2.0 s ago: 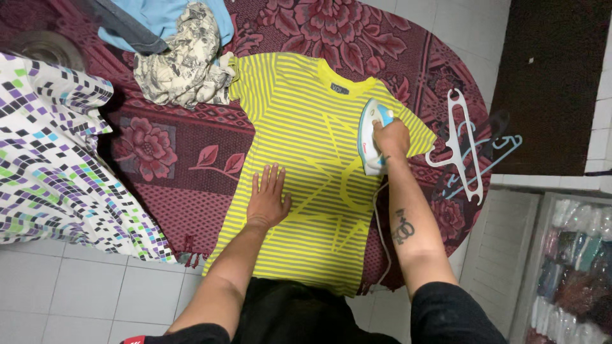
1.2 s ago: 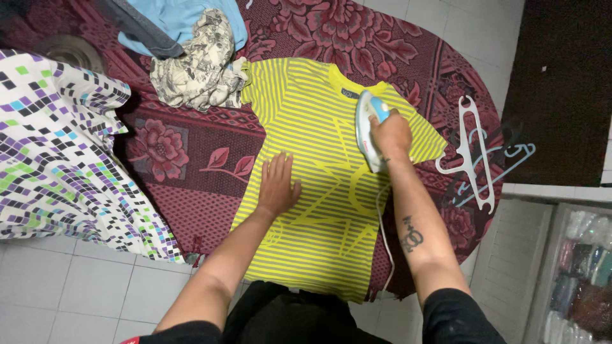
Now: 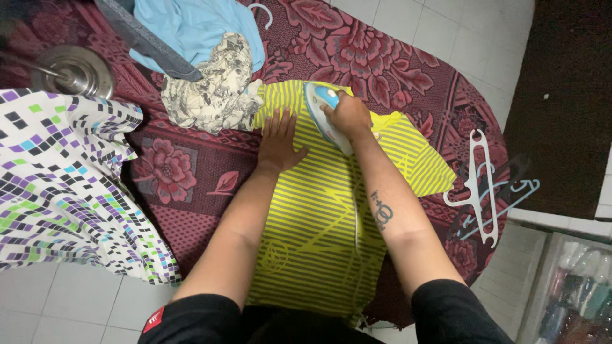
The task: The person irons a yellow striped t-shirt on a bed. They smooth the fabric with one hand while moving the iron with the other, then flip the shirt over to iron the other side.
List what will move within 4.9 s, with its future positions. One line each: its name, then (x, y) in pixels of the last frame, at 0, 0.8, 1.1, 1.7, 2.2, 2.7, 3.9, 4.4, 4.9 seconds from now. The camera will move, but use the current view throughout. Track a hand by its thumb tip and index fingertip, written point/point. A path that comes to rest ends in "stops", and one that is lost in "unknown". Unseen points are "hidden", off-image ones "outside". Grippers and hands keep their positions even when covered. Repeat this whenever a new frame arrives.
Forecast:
blue and white iron: (328, 116) (334, 117) (368, 166) (432, 247) (440, 272) (450, 274) stops
yellow striped t-shirt: (320, 199) (320, 199) (320, 199) (320, 199) (320, 199) (320, 199) (307, 208) (316, 201) (450, 249)
left hand: (308, 149)/(293, 113) (311, 152)/(291, 112) (313, 153)/(294, 112) (326, 239)/(323, 213) (364, 318)/(362, 293) outside/(375, 333) (347, 328)/(344, 321) (313, 336)/(317, 317) outside
right hand: (324, 108)/(340, 94) (330, 106)/(347, 98) (366, 160)/(382, 151) (441, 241)/(457, 242) (447, 273)/(460, 270) (418, 300)/(436, 289) (397, 221)/(378, 216) (451, 191)/(426, 175) outside

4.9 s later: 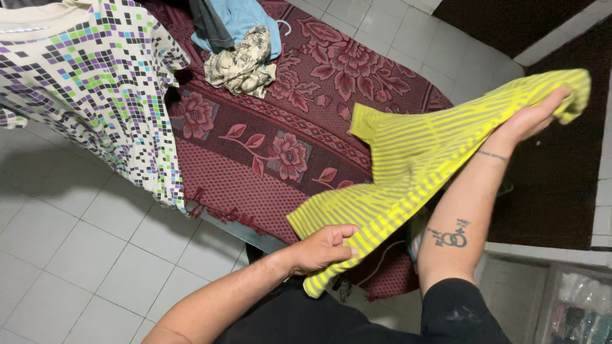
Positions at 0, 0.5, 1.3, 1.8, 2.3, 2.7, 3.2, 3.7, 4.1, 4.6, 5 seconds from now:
yellow striped t-shirt: (416, 172) (387, 155) (336, 143) (324, 142) (322, 144) (319, 148) (317, 140) (311, 142) (312, 145) stops
left hand: (356, 254)/(370, 244) (299, 201)/(305, 195) (239, 186)/(241, 186) (224, 177)/(223, 177) (222, 178)/(220, 178) (222, 184)/(217, 185) (232, 189)/(229, 169) (219, 193)/(219, 188) (221, 203)/(222, 195) (224, 204)/(224, 195) (220, 200)/(217, 196)
right hand: (568, 92)/(568, 81) (407, 3)/(405, 9) (296, 44)/(302, 35) (281, 41)/(289, 32) (281, 104)/(294, 88) (301, 172)/(314, 156) (330, 237)/(342, 226) (340, 248)/(342, 246) (337, 249)/(339, 247) (339, 248)/(343, 245) (351, 256)/(353, 255)

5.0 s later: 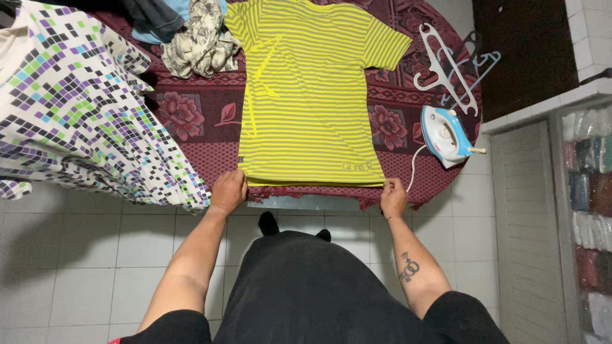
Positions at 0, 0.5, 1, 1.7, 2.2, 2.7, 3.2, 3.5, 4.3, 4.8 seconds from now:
yellow striped t-shirt: (308, 95) (309, 98) (313, 109) (313, 109) (318, 107) (318, 107) (318, 107) (318, 107) (318, 107) (314, 113)
crumpled cream patterned garment: (201, 45) (201, 45) (201, 45) (201, 45) (201, 45) (205, 46) (197, 54) (200, 61) stops
left hand: (245, 182)/(241, 180) (243, 186)/(241, 181) (246, 206)/(243, 200) (255, 198)/(253, 189) (264, 152)/(259, 133) (239, 65)/(242, 39) (213, 38)/(189, 11) (256, 38)/(247, 25) (264, 42)/(259, 26) (267, 42)/(255, 27)
right hand: (386, 181)/(388, 180) (386, 188)/(388, 189) (387, 205)/(392, 206) (383, 197)/(387, 195) (357, 157)/(368, 141) (339, 123)/(350, 108) (334, 107)/(344, 91) (333, 108)/(344, 93) (376, 65)/(385, 67) (403, 49)/(407, 54)

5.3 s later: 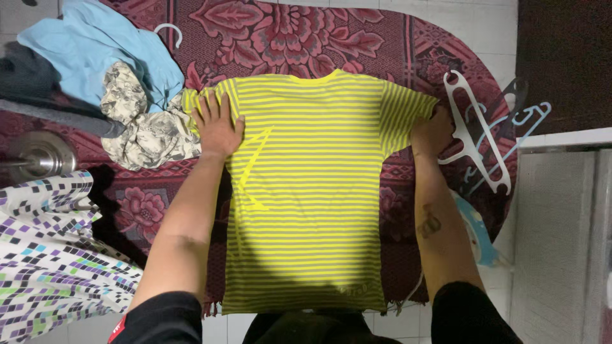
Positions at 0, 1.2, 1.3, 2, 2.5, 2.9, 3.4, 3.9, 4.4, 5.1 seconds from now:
blue and white iron: (476, 232) (446, 224) (429, 212) (353, 226) (357, 279) (365, 281) (367, 264) (355, 306) (346, 304) (324, 289)
yellow striped t-shirt: (306, 188) (314, 212) stops
left hand: (243, 115)/(223, 93) (319, 289)/(307, 262) (325, 295)/(312, 270) (329, 312)/(316, 289) (324, 312)/(310, 292) (281, 288)/(252, 279) (254, 287)/(236, 282) (246, 299)/(236, 299) (245, 297)/(238, 288) (269, 306)/(254, 276)
right hand: (422, 116)/(436, 110) (442, 221)/(461, 208) (424, 211)/(439, 194) (344, 231)/(348, 210) (356, 288)/(355, 272) (364, 288)/(364, 268) (366, 269)/(372, 254) (356, 315)/(361, 299) (345, 310)/(360, 293) (316, 287)/(330, 275)

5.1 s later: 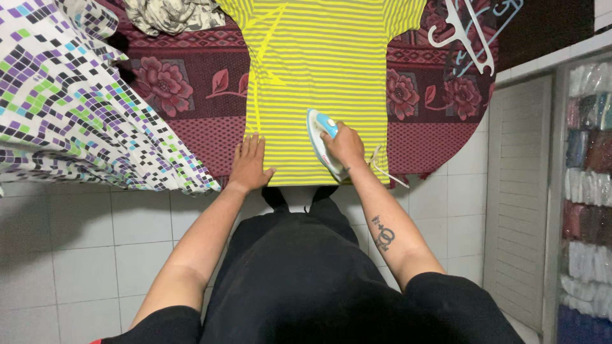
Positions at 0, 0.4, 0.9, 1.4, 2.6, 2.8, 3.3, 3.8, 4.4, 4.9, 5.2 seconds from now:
blue and white iron: (328, 143) (293, 156) (323, 142) (275, 163) (289, 167) (313, 164) (377, 174) (394, 141) (389, 119) (406, 81) (411, 83)
left hand: (273, 169)/(260, 137) (251, 154)/(239, 151) (242, 155)/(236, 158) (248, 165)/(239, 163) (243, 162)/(242, 155) (249, 163)/(249, 156) (247, 161)/(247, 160) (311, 151)/(311, 124) (362, 122)/(352, 98) (359, 120)/(347, 97) (359, 119)/(345, 97)
right hand: (321, 135)/(334, 129) (289, 156)/(300, 149) (316, 135)/(329, 127) (275, 167)/(283, 154) (290, 173)/(298, 162) (312, 167)/(323, 158) (375, 170)/(387, 164) (393, 135)/(408, 129) (382, 106)/(384, 111) (400, 65)/(403, 78) (404, 69)/(408, 74)

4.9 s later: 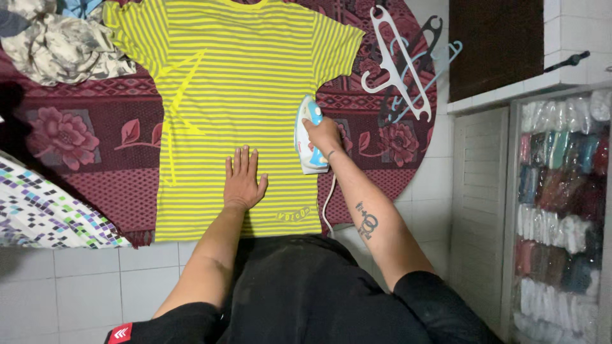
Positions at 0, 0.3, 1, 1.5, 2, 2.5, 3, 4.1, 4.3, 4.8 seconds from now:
blue and white iron: (312, 136) (315, 139) (318, 126) (287, 141) (286, 94) (290, 50) (278, 90) (255, 98) (240, 125) (247, 102)
left hand: (264, 175)/(252, 151) (264, 174)/(250, 150) (264, 175)/(251, 150) (259, 153)/(243, 127) (240, 132)/(228, 106) (240, 129)/(228, 102) (231, 115)/(214, 85) (186, 71)/(166, 47) (178, 86)/(145, 61) (169, 126)/(165, 129)
right hand: (302, 121)/(310, 132) (305, 126)/(313, 129) (306, 112)/(314, 121) (272, 129)/(285, 135) (278, 75)/(287, 87) (282, 25)/(292, 43) (267, 74)/(288, 65) (243, 91)/(255, 80) (230, 122)/(240, 107) (233, 94)/(249, 77)

